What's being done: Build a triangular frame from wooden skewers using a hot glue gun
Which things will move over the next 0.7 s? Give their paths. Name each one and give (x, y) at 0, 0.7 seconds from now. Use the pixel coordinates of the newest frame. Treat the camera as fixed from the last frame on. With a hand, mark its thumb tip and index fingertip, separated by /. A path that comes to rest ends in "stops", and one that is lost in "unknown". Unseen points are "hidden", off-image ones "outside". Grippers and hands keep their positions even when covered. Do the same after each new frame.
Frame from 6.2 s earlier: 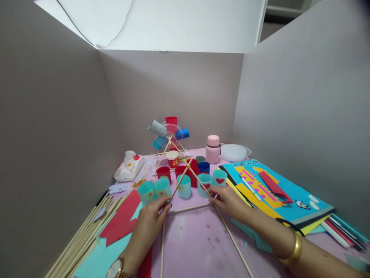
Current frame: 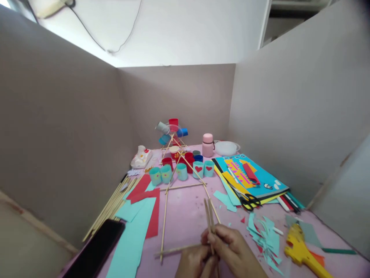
bunch of loose wooden skewers: (211, 230) (233, 227)
right hand: (209, 233)/(204, 243) (227, 229)/(219, 231)

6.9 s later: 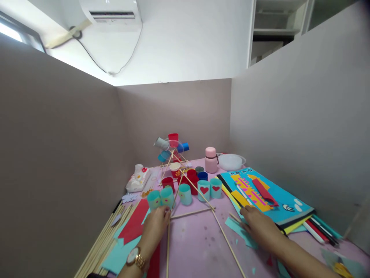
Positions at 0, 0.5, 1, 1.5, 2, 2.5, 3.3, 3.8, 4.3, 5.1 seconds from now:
right hand: (244, 219)/(239, 221) (209, 198)/(206, 201) (209, 202)/(206, 204) (210, 203)/(208, 207) (211, 204)/(209, 209) (213, 201)/(208, 200) (212, 205)/(209, 210) (215, 207)/(208, 205) (215, 209)/(212, 210) (211, 208)/(213, 210)

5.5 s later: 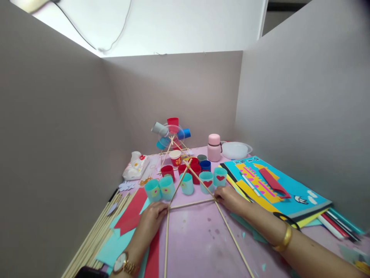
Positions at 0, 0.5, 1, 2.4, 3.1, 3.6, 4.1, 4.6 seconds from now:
yellow hot glue gun: outside outside outside outside (317, 256) (277, 244) (186, 218) (183, 217)
right hand: (219, 199)/(215, 203) (219, 200)/(215, 204) (219, 200)/(216, 204) (325, 212)/(311, 209) unknown

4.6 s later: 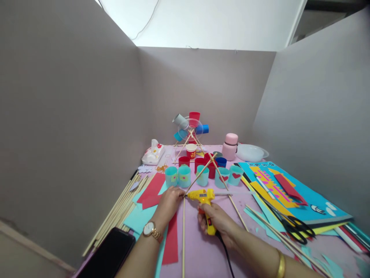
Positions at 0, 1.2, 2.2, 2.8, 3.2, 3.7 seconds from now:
yellow hot glue gun: (205, 199) (206, 201) (207, 201) (206, 201) (206, 201) (221, 203)
right hand: (198, 204)/(199, 211) (196, 202)/(202, 213) (199, 201)/(200, 215) (198, 204)/(199, 212) (197, 203)/(200, 213) (212, 204)/(214, 215)

